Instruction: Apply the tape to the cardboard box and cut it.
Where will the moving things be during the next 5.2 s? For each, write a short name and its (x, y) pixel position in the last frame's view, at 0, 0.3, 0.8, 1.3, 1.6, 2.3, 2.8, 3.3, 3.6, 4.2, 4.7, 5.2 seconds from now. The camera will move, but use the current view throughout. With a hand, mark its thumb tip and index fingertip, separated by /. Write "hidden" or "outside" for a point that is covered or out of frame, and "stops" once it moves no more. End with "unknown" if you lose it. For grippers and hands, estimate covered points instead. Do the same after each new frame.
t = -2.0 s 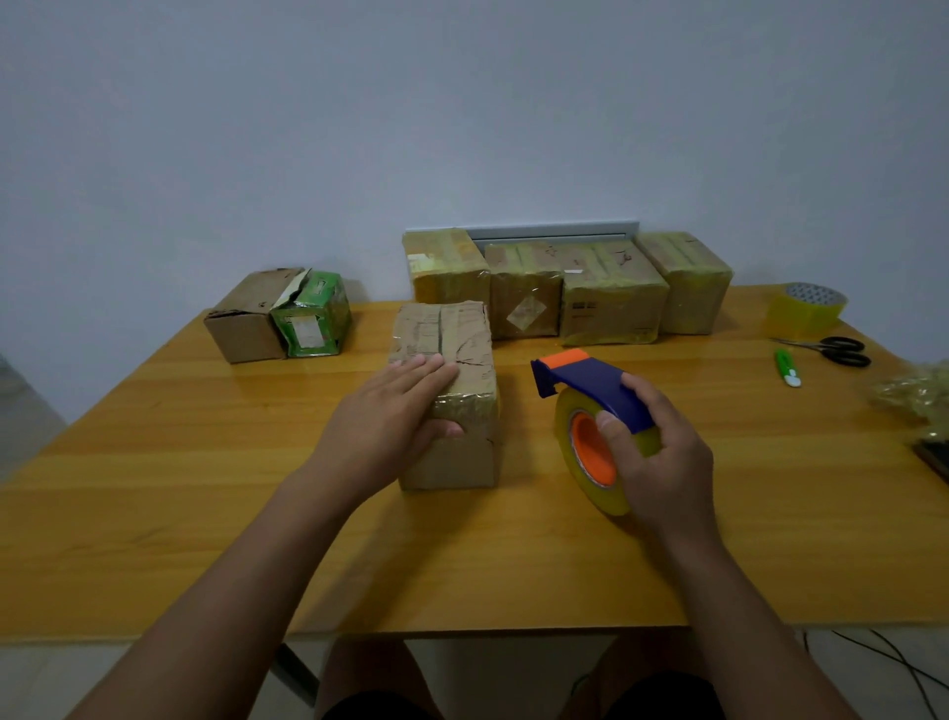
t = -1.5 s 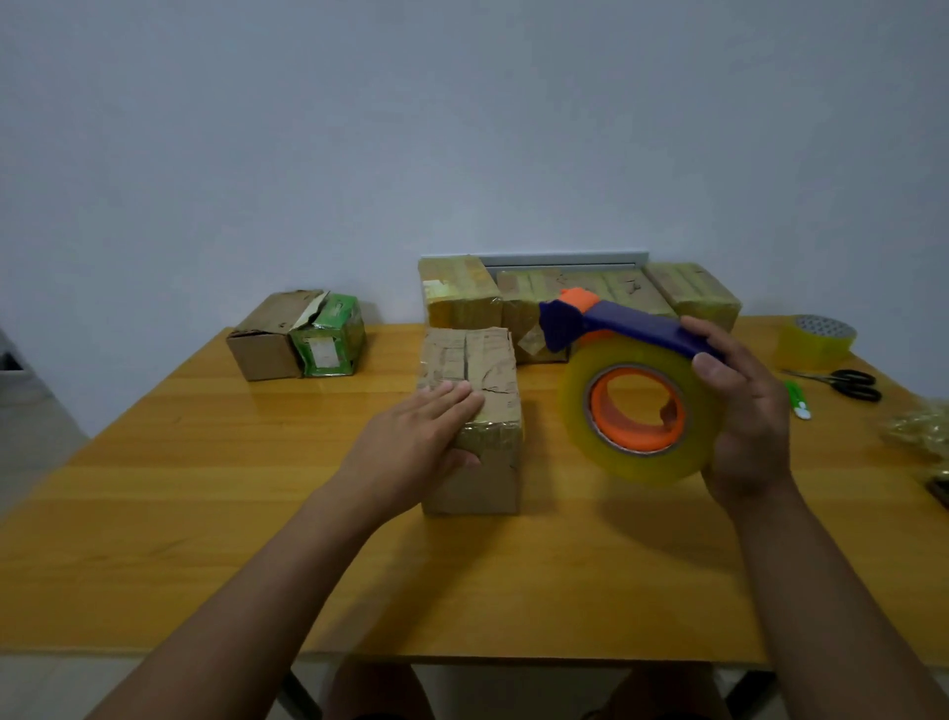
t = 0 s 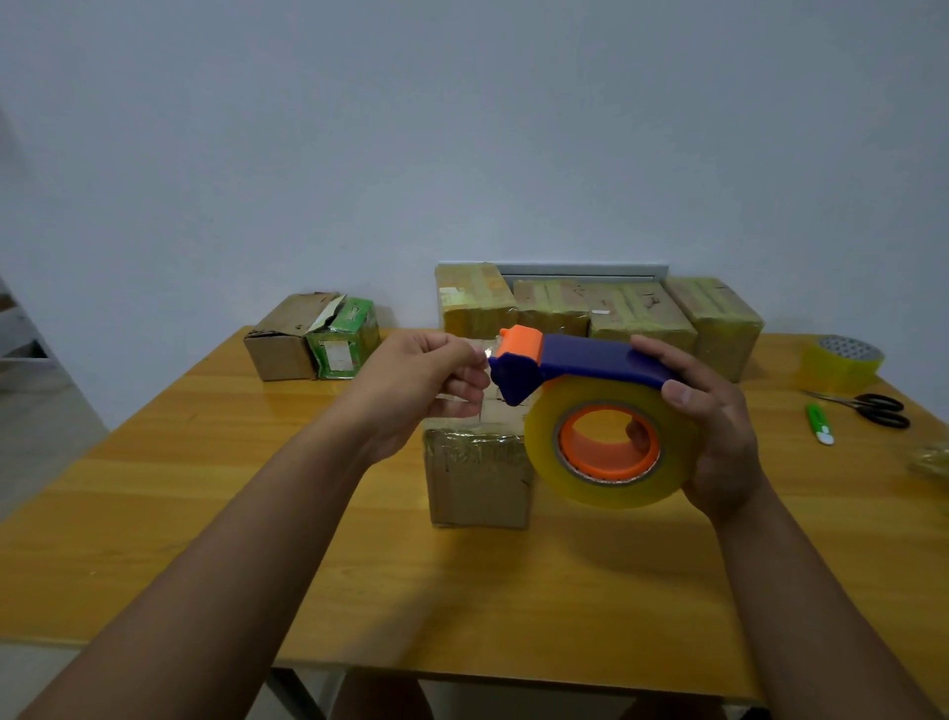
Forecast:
blue and orange tape dispenser: (605, 419) (609, 431) (608, 426) (603, 430) (601, 431) (601, 431) (602, 425) (597, 423) (624, 424) (648, 428) (652, 447) (633, 471)
left hand: (479, 354)/(490, 370) (489, 375)/(500, 384) (484, 374)/(479, 381) (480, 371)/(493, 384) (472, 365)/(488, 380) (478, 391)/(495, 400) (494, 394)/(500, 405) (471, 375)/(487, 391) (446, 356)/(442, 375) (399, 348)/(396, 370) (410, 399)/(411, 412) (417, 419)/(424, 436)
right hand: (664, 388)/(634, 341) (663, 401)/(636, 351) (655, 403)/(636, 352) (657, 410)/(630, 354) (654, 411)/(628, 356) (655, 412)/(628, 352) (659, 408)/(633, 345) (653, 413)/(627, 352) (668, 403)/(644, 353) (672, 416)/(653, 362) (679, 432)/(660, 384) (668, 458)/(641, 408)

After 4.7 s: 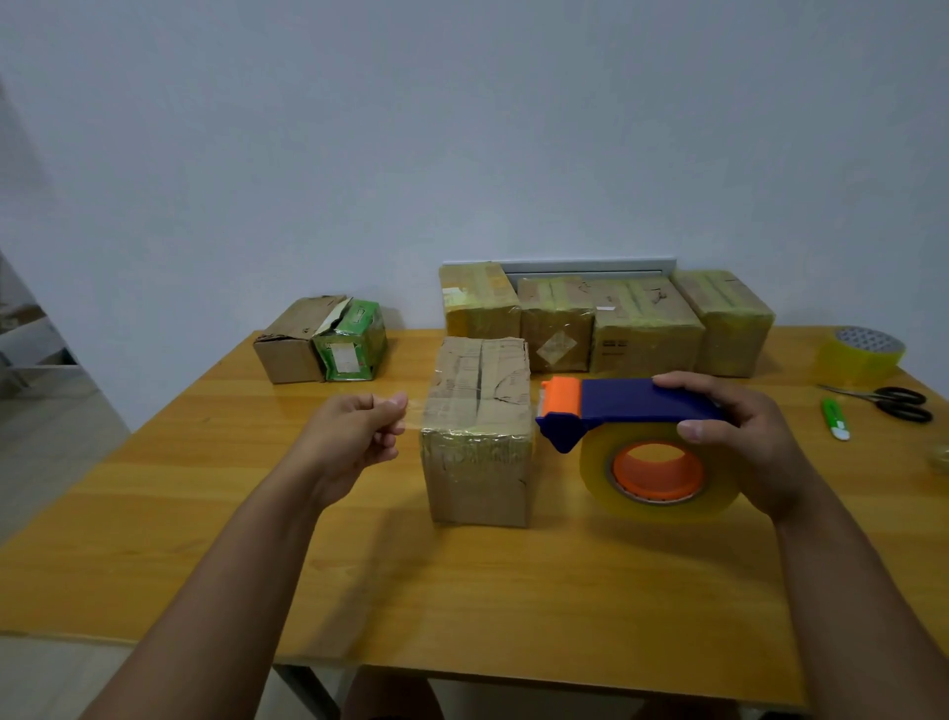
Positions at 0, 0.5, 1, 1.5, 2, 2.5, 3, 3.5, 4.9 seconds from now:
blue and orange tape dispenser: (649, 445) (631, 470) (588, 492) (585, 494) (597, 495) (612, 513) (618, 514) (609, 463) (568, 448)
brown cardboard box with top seam: (479, 430) (479, 430) (471, 430) (459, 433) (466, 428) (469, 442) (470, 446) (441, 441) (442, 432)
left hand: (408, 400)/(409, 413) (416, 420)/(425, 437) (453, 442)/(436, 399) (434, 461)/(377, 410) (489, 468)/(489, 415) (483, 470)/(490, 414) (480, 462)/(495, 407) (499, 462)/(480, 420) (482, 411)/(455, 400)
right hand: (677, 430)/(657, 382) (666, 457)/(640, 406) (618, 488)/(600, 429) (617, 492)/(599, 431) (630, 498)/(618, 435) (624, 510)/(606, 439) (610, 458)/(594, 426) (621, 433)/(637, 399) (574, 440)/(601, 395)

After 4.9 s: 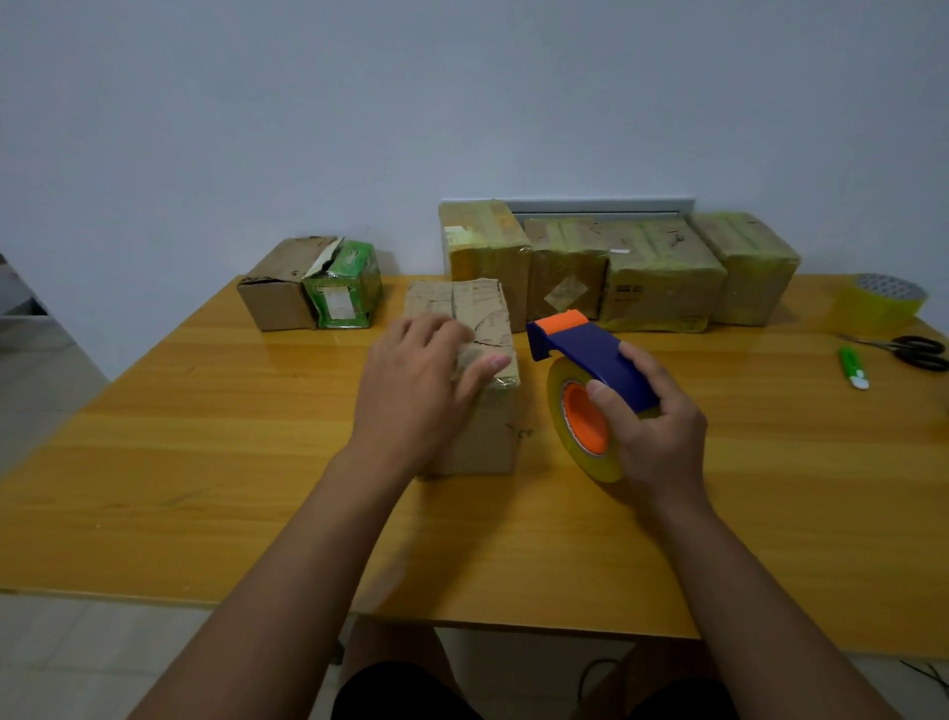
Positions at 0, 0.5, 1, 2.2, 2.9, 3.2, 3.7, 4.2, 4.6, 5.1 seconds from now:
blue and orange tape dispenser: (590, 395) (594, 394) (595, 395) (590, 397) (594, 396) (598, 398) (603, 401) (573, 393) (552, 393) (579, 378)
brown cardboard box with top seam: (463, 374) (465, 372) (464, 371) (468, 377) (389, 377) (407, 371) (443, 362) stops
left hand: (501, 354)/(466, 344) (509, 375)/(466, 370) (520, 373)/(467, 372) (500, 394)/(471, 328) (408, 333)/(396, 308) (465, 366)/(449, 354) (419, 376)/(423, 334) (460, 306)/(486, 340) (429, 347)/(444, 352) (374, 323)/(386, 332)
right hand: (599, 386)/(627, 339) (599, 388)/(629, 342) (600, 390)/(631, 344) (594, 387)/(629, 344) (608, 393)/(632, 344) (611, 395)/(640, 345) (631, 403)/(639, 350) (639, 394)/(618, 319) (603, 396)/(585, 317) (618, 382)/(585, 305)

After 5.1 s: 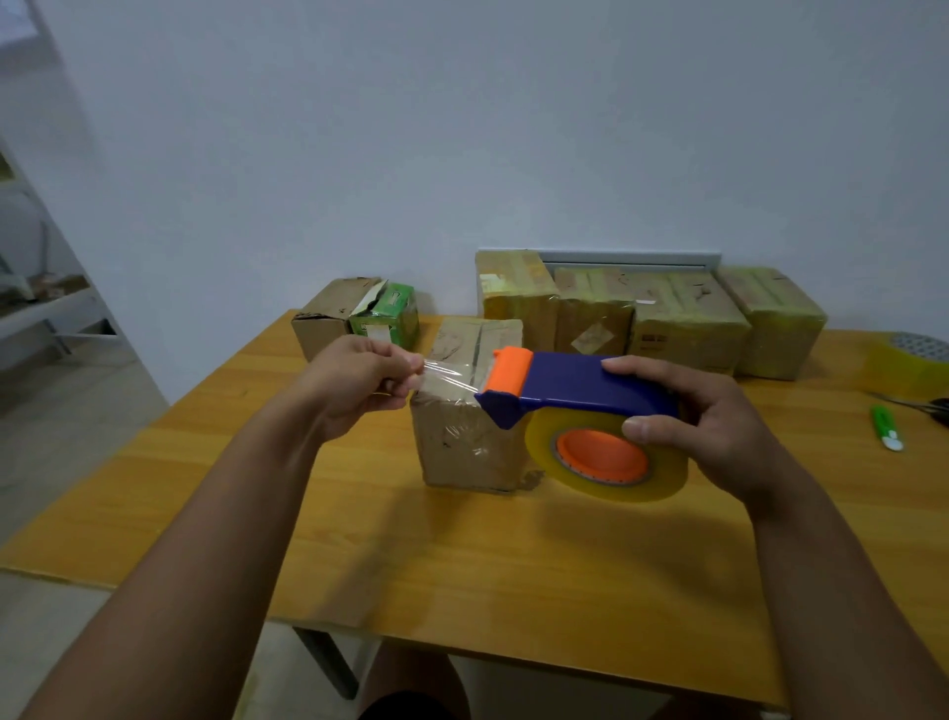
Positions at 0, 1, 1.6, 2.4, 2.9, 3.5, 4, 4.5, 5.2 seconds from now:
blue and orange tape dispenser: (596, 425) (603, 417) (598, 424) (571, 428) (621, 440) (602, 445) (611, 441) (591, 457) (593, 435)
brown cardboard box with top seam: (469, 404) (469, 404) (468, 402) (460, 386) (465, 389) (465, 391) (463, 393) stops
left hand: (414, 363)/(424, 371) (415, 390)/(419, 395) (434, 403)/(430, 365) (478, 420)/(462, 379) (472, 417)/(461, 382) (470, 406)/(476, 380) (464, 404)/(479, 374) (466, 402)/(480, 374) (467, 423)/(474, 383)
right hand: (631, 431)/(604, 359) (628, 402)/(595, 353) (622, 406)/(592, 361) (592, 407)/(572, 365) (651, 437)/(621, 383) (594, 397)/(578, 374) (595, 425)/(580, 378) (564, 444)/(550, 409) (594, 405)/(605, 370)

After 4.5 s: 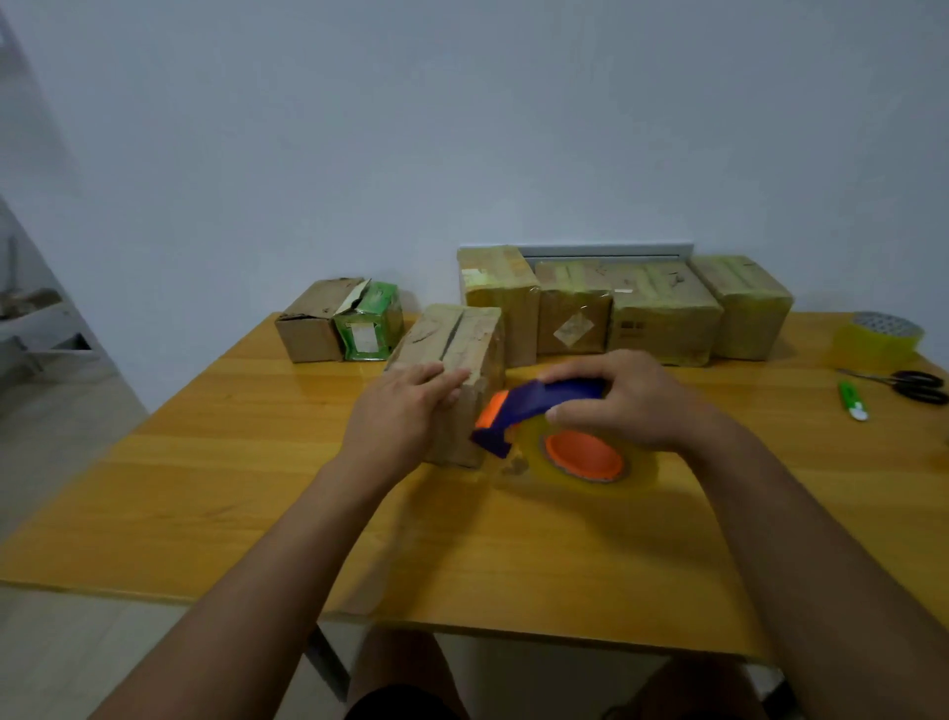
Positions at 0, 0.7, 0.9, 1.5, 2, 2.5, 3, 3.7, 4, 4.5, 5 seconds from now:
blue and orange tape dispenser: (574, 434) (576, 414) (562, 418) (563, 420) (561, 421) (561, 421) (559, 421) (561, 419) (561, 419) (557, 417) (544, 412)
brown cardboard box with top seam: (448, 379) (442, 378) (432, 377) (429, 375) (430, 379) (432, 379) (434, 386) (417, 387) stops
left hand: (451, 389)/(465, 362) (454, 410)/(459, 372) (472, 404)/(458, 370) (479, 376)/(459, 370) (471, 392)/(460, 366) (479, 382)/(459, 372) (467, 356)/(454, 380) (481, 377)/(443, 384) (454, 375)/(441, 380) (456, 379)/(439, 385) (448, 390)/(437, 373)
right hand: (548, 422)/(533, 390) (575, 386)/(584, 352) (563, 391)/(576, 359) (560, 398)/(578, 363) (558, 397)/(576, 364) (561, 400)/(579, 365) (560, 398)/(578, 364) (560, 400)/(581, 363) (558, 400)/(579, 363) (551, 396)/(574, 360) (538, 400)/(568, 363)

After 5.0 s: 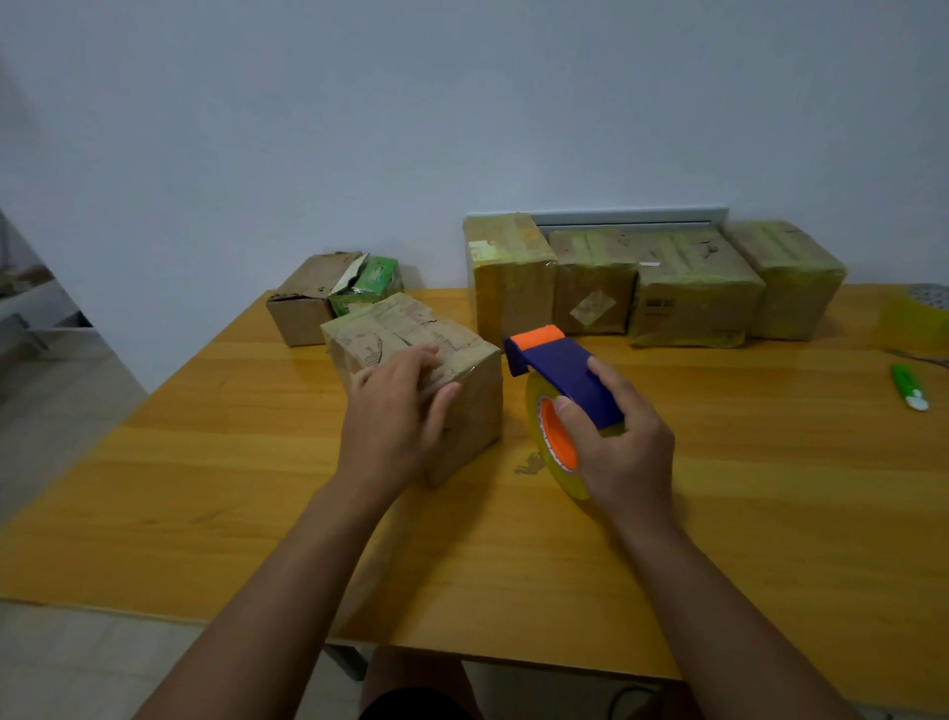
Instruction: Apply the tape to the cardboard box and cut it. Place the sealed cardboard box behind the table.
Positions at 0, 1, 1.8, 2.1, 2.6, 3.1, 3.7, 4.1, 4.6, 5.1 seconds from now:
blue and orange tape dispenser: (566, 410) (569, 410) (570, 409) (569, 412) (566, 412) (534, 367) (524, 359) (527, 365) (531, 368) (598, 414)
brown cardboard box with top seam: (417, 384) (400, 393) (422, 385) (441, 383) (424, 357) (435, 299) (435, 285) stops
small green carton: (368, 282) (368, 282) (368, 282) (368, 282) (368, 282) (368, 282) (363, 279) (363, 292) (349, 363) (438, 425)
left hand: (456, 385)/(444, 364) (482, 393)/(471, 363) (433, 408)/(447, 366) (403, 399)/(432, 369) (416, 372)/(416, 336) (429, 326)/(413, 266) (394, 320)/(384, 285) (380, 308)/(379, 298) (351, 395)/(361, 363) (396, 433)/(424, 392)
right hand: (560, 397)/(594, 353) (569, 413)/(601, 363) (569, 414)/(607, 362) (572, 414)/(608, 363) (574, 415)/(606, 362) (527, 364)/(557, 325) (523, 357)/(549, 321) (521, 357)/(553, 325) (526, 364)/(557, 327) (617, 400)/(637, 356)

